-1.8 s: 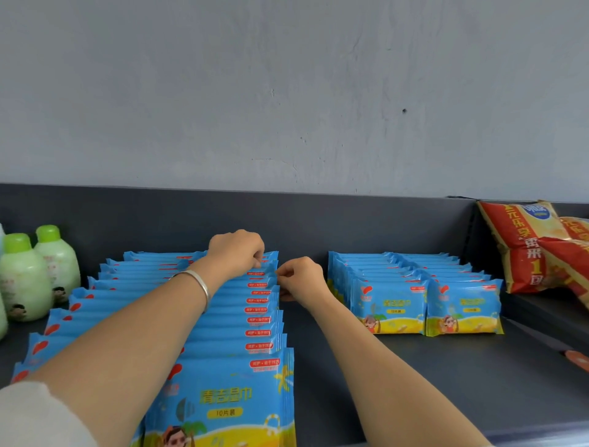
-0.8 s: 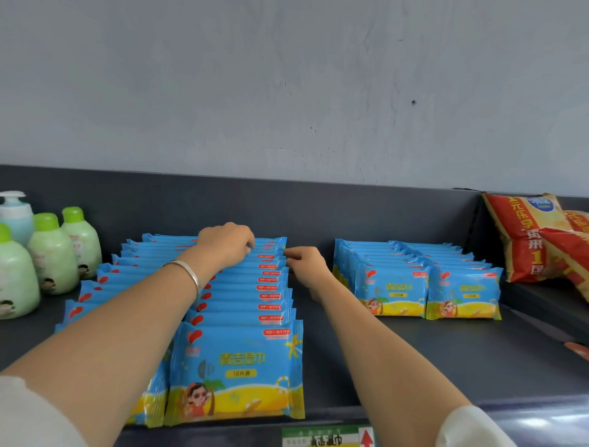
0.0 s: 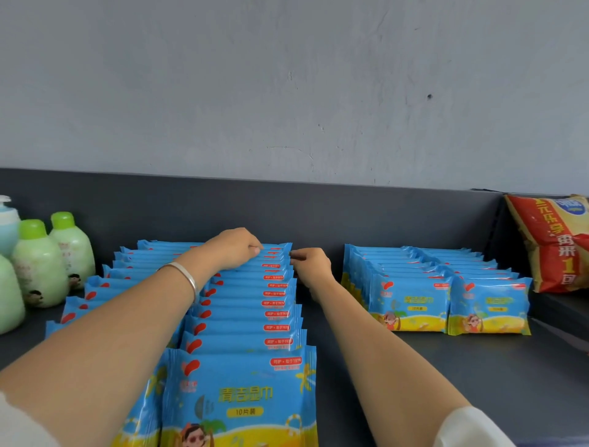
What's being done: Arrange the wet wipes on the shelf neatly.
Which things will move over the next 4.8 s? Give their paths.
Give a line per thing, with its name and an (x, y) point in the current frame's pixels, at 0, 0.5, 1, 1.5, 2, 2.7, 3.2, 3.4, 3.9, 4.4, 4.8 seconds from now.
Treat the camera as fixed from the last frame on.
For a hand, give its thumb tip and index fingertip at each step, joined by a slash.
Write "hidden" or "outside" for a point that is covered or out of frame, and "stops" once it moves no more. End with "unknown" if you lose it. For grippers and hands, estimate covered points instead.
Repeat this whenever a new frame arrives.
row of blue wet wipe packs: (115, 295) (115, 295) (115, 295) (115, 295) (115, 295) (163, 332) (165, 334) (166, 334) (170, 335) stops
left hand: (259, 248)/(258, 260) (262, 248)/(259, 258) (266, 246)/(271, 248) (175, 243)/(191, 250) (25, 306)/(50, 291) (87, 284)/(105, 267) (105, 276)/(102, 278) (104, 278)/(115, 277) (110, 269)/(116, 258) (119, 268)/(134, 260) (113, 251)/(134, 254)
right hand: (289, 259)/(287, 253) (295, 276)/(282, 263) (298, 269)/(294, 261) (264, 266)/(258, 257) (157, 304)/(152, 300) (145, 266)/(144, 266) (144, 266)/(149, 268) (143, 264)/(148, 267) (161, 259)/(164, 260) (160, 256)/(165, 253) (164, 251)/(170, 245)

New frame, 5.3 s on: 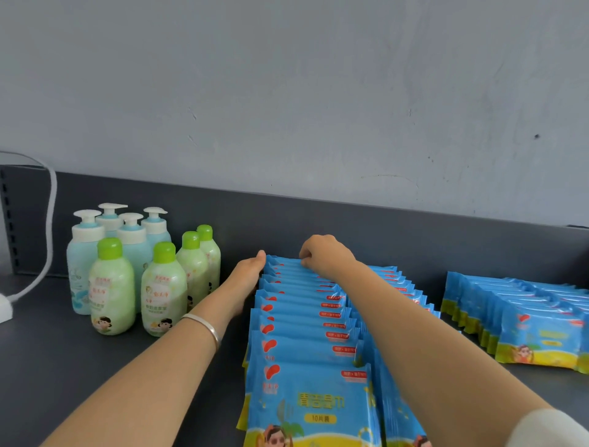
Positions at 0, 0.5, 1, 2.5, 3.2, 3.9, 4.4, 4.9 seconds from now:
left hand: (262, 250)/(273, 264) (261, 252)/(276, 262) (256, 257)/(262, 254) (260, 308)/(293, 327) (290, 363)/(265, 326) (259, 301)/(264, 290) (265, 296)/(268, 289) (255, 293)/(257, 295)
right hand: (303, 259)/(301, 258) (304, 255)/(300, 258) (294, 263)/(292, 262) (316, 318)/(311, 317) (306, 404)/(306, 334) (303, 295)/(302, 296) (303, 294)/(307, 294) (296, 286)/(297, 284)

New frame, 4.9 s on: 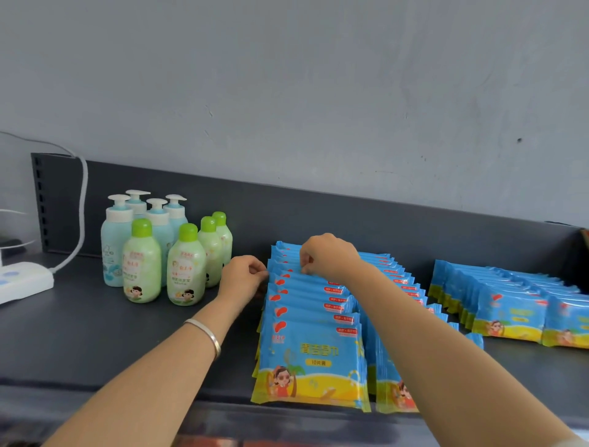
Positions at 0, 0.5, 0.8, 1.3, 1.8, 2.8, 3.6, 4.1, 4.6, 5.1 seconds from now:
row of blue wet wipe packs: (398, 327) (398, 327) (398, 327) (398, 327) (398, 327) (398, 327) (387, 320) (381, 319) (374, 317) (370, 319)
row of blue wet wipe packs: (311, 321) (310, 321) (310, 321) (312, 320) (312, 321) (310, 320) (312, 319) (308, 316) (299, 315) (293, 314)
left hand: (265, 272)/(266, 274) (264, 271)/(272, 268) (266, 268)/(271, 267) (267, 271)/(268, 272) (258, 264)/(263, 258) (272, 267)/(272, 260) (338, 356)/(285, 279) (327, 356)/(285, 282) (314, 290)/(291, 262) (323, 280)/(288, 255)
right hand: (301, 265)/(302, 264) (295, 265)/(296, 264) (305, 265)/(306, 264) (308, 267)/(309, 254) (309, 260)/(305, 256) (325, 279)/(317, 270) (415, 371)/(460, 298) (403, 375)/(437, 299) (411, 306)/(418, 283) (388, 296)/(393, 290)

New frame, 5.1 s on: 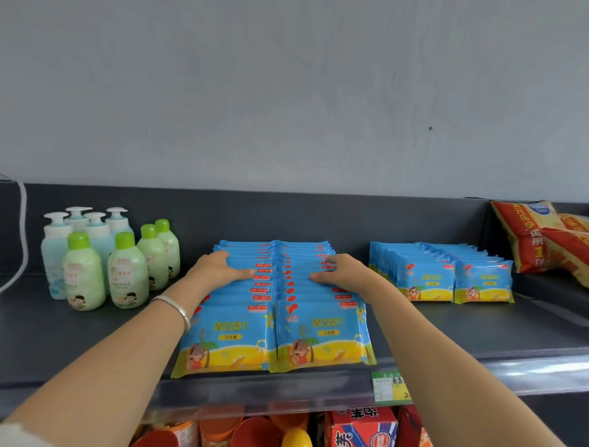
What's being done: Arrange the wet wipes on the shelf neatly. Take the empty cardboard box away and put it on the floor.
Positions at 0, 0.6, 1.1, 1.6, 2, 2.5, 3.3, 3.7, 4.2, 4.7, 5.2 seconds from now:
row of blue wet wipe packs: (315, 302) (315, 302) (310, 297) (308, 289) (307, 290) (303, 289) (303, 289) (303, 289) hidden hidden hidden
left hand: (255, 269)/(227, 252) (258, 266)/(245, 253) (274, 306)/(273, 280) (267, 332)/(262, 284) (272, 336)/(262, 286) (306, 290)/(308, 274) (454, 312)/(453, 303) outside outside outside outside
right hand: (309, 276)/(320, 271) (293, 275)/(305, 260) (298, 284)/(302, 265) (298, 328)/(303, 286) (298, 330)/(302, 288) (323, 295)/(321, 281) (493, 328)/(488, 312) outside outside outside outside

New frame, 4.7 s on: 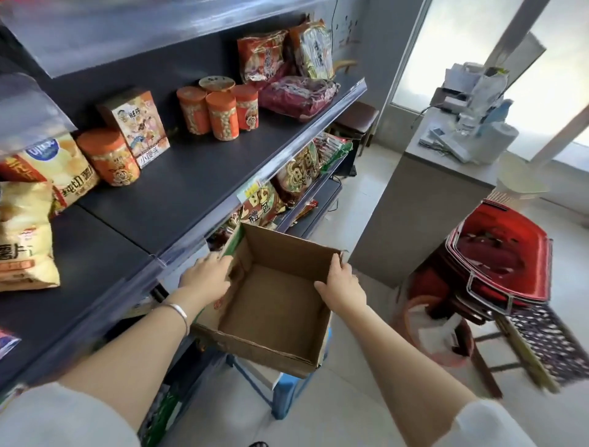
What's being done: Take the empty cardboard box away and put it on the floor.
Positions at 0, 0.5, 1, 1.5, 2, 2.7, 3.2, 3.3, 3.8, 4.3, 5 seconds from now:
empty cardboard box: (271, 302) (283, 295) (441, 290) outside outside outside outside outside outside outside outside
left hand: (228, 277)/(228, 258) (223, 264)/(231, 249) (381, 238)/(390, 227) outside outside outside outside outside outside outside outside
right hand: (318, 280)/(336, 252) (349, 302)/(357, 283) (533, 340)/(547, 314) outside outside outside outside outside outside outside outside

